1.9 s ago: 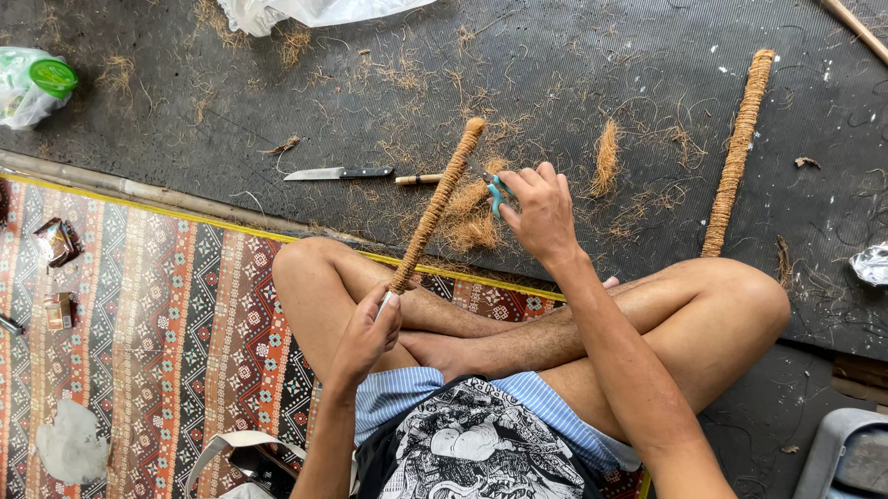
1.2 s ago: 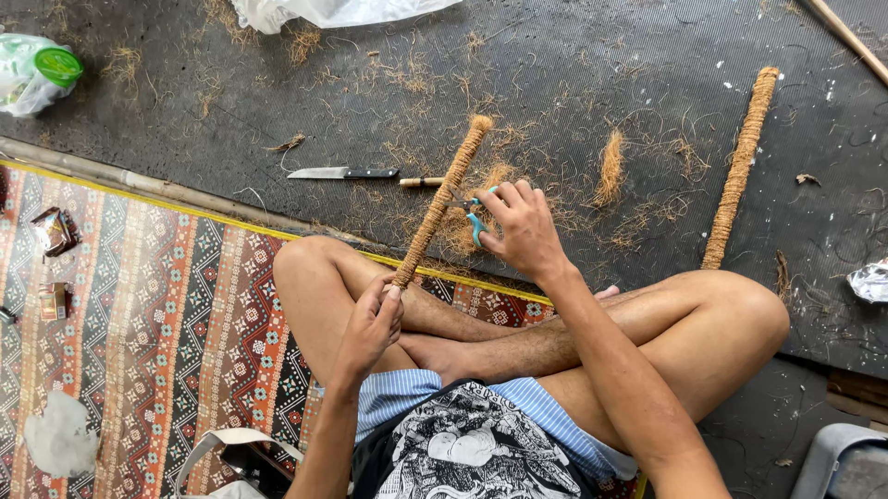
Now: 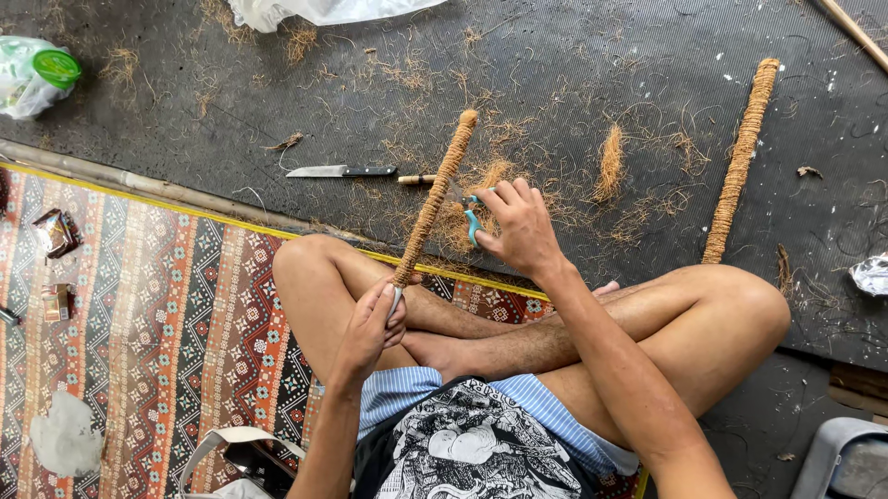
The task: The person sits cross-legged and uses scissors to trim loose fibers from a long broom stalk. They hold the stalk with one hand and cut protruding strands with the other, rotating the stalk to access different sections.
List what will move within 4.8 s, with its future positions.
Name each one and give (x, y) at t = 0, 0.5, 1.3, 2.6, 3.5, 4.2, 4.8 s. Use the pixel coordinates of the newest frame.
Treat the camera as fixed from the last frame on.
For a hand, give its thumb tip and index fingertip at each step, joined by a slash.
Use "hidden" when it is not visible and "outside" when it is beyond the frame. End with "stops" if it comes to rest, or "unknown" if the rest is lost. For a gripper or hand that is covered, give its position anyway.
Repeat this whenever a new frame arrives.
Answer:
coir-wrapped pole with white end: (431, 207) (439, 206) (434, 211) (448, 211) (432, 188) (448, 191) (452, 195)
teal-handled scissors: (470, 208) (472, 206) (475, 207) (499, 216) (539, 192) (526, 192) (535, 190)
left hand: (392, 288)/(413, 284) (401, 287)/(410, 273) (403, 288)/(401, 267) (429, 277)/(424, 251) (425, 266)/(415, 236) (439, 265)/(429, 236) (440, 267)/(434, 241)
right hand: (478, 232)/(480, 196) (482, 229)/(483, 193) (484, 229)/(487, 196) (508, 236)/(507, 199) (526, 203)/(546, 178) (535, 212)/(537, 177) (544, 205)/(542, 184)

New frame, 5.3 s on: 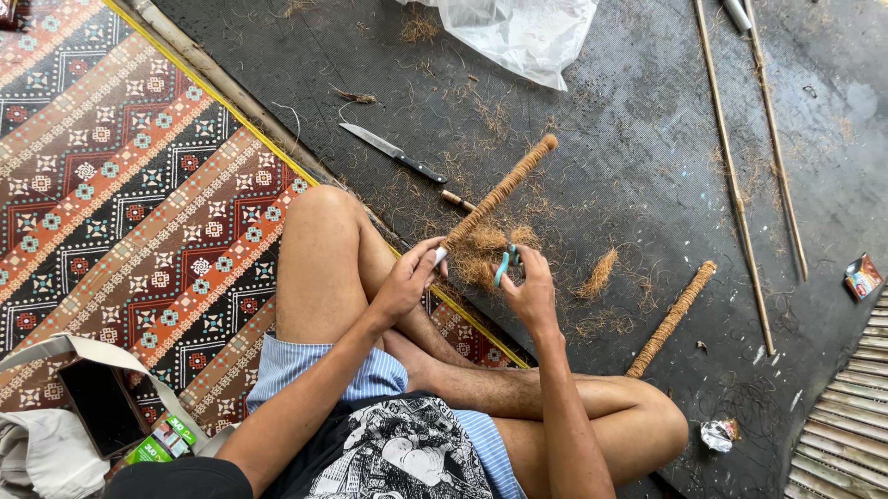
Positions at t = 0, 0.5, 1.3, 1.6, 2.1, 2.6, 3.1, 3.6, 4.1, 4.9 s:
coir-wrapped pole with white end: (490, 201) (455, 208) (448, 201) (505, 157) (545, 153) (530, 160) stops
teal-handled scissors: (506, 259) (466, 289) (466, 251) (499, 226) (533, 212) (523, 214) (537, 195) (545, 195) (533, 198) (535, 204)
left hand: (435, 252)/(448, 237) (409, 261)/(419, 267) (401, 261)/(414, 276) (450, 212)/(458, 230) (496, 195)/(500, 212) (486, 203)/(491, 220) stops
right hand: (491, 268)/(513, 250) (470, 299)/(475, 267) (465, 269)/(476, 243) (505, 259)/(517, 212) (535, 229)/(543, 206) (528, 234)/(534, 207) (537, 214)/(550, 192) (544, 208)/(554, 191) (537, 215)/(546, 192) (539, 218)/(545, 195)

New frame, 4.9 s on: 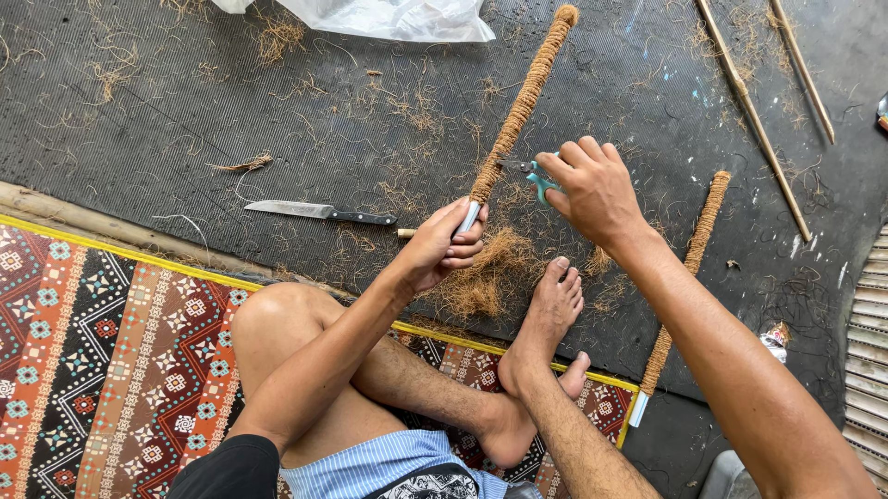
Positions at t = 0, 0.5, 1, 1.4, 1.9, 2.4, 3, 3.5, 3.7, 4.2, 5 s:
teal-handled scissors: (531, 172) (532, 172) (538, 165) (528, 170) (530, 166) (535, 165) (540, 160) (541, 161) (547, 159) stops
right hand: (542, 188)/(542, 158) (545, 193)/(543, 157) (543, 176)/(546, 150) (541, 195)/(540, 155) (541, 190)/(544, 148) (546, 177)/(545, 152) (546, 172)/(555, 145) (549, 176)/(553, 146) (548, 169)/(558, 144) stops

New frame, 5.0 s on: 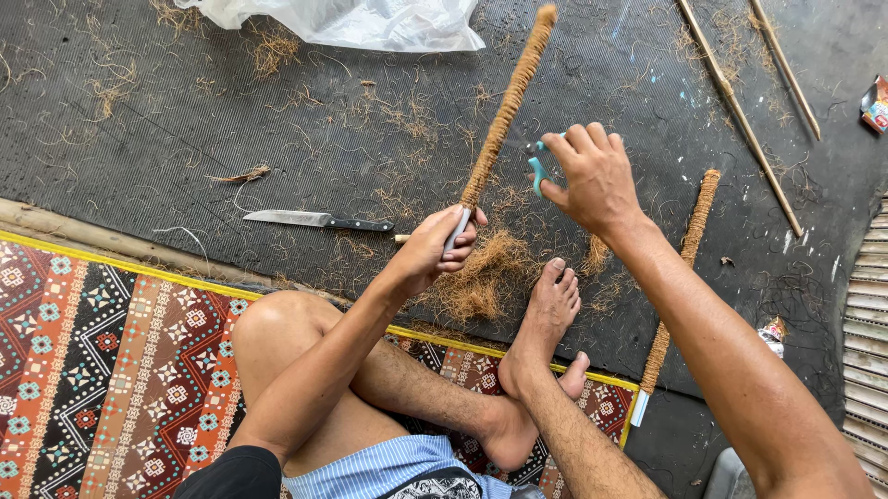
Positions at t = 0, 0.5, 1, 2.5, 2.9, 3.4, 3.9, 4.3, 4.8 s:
coir-wrapped pole with white end: (499, 128) (500, 133) (479, 140) (469, 143) (468, 139) (473, 134) (469, 137) (469, 136) (460, 138)
teal-handled scissors: (536, 158) (523, 160) (496, 198) (489, 202) (492, 194) (488, 195) (489, 199) (486, 199) (484, 206)
left hand: (462, 206)/(481, 225) (464, 209)/(487, 216) (444, 199)/(483, 205) (440, 193)/(454, 229) (448, 205)/(472, 204) (447, 209)/(468, 199) (441, 201)/(464, 204) (439, 192)/(448, 230) (420, 184)/(467, 192)
right hand: (541, 175)/(551, 144) (536, 175)/(538, 141) (508, 220)/(510, 176) (503, 217)/(498, 191) (506, 220)/(504, 176) (502, 215)/(504, 181) (502, 224)/(502, 181) (498, 216)/(497, 191) (496, 231)/(495, 190)

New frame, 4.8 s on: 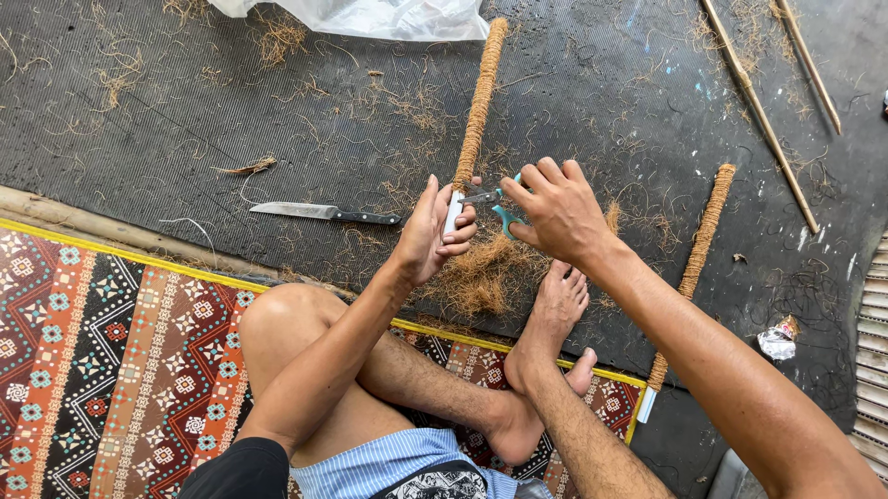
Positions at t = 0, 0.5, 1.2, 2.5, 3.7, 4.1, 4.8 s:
coir-wrapped pole with white end: (475, 129) (472, 129) (460, 110) (465, 123) (463, 124) (468, 124) (480, 127)
left hand: (432, 175)/(480, 185) (436, 179)/(464, 212) (440, 187)/(463, 171) (440, 187)/(471, 182) (438, 180)/(456, 213) (441, 179)/(461, 213) (450, 191)/(476, 182)

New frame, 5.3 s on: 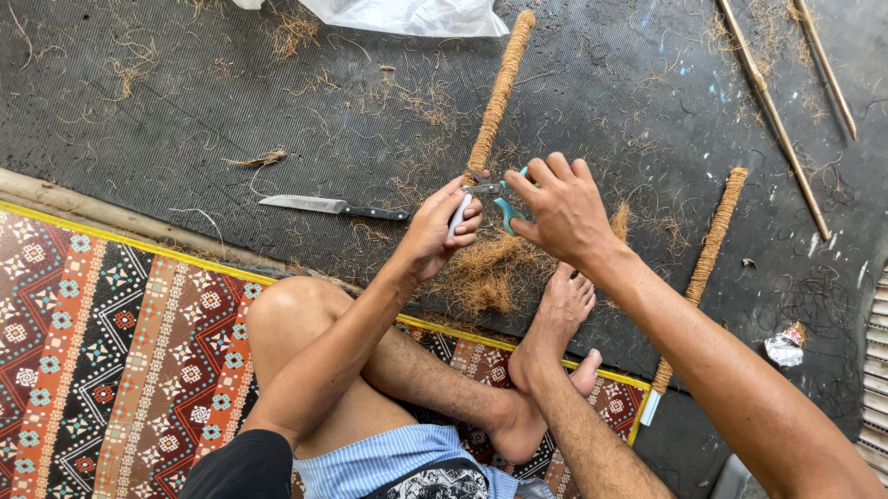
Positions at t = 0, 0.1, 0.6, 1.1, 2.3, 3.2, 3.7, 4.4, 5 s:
coir-wrapped pole with white end: (488, 125) (488, 123) (496, 124) (491, 122) (508, 115) (486, 115) (480, 114) (472, 116) (467, 114)
left hand: (463, 187)/(486, 176) (464, 188)/(484, 175) (462, 185)/(487, 178) (462, 183)/(491, 172) (466, 187)/(490, 175) (456, 182)/(488, 165) (455, 188)/(465, 161) (457, 186)/(464, 155) (457, 184)/(460, 148)

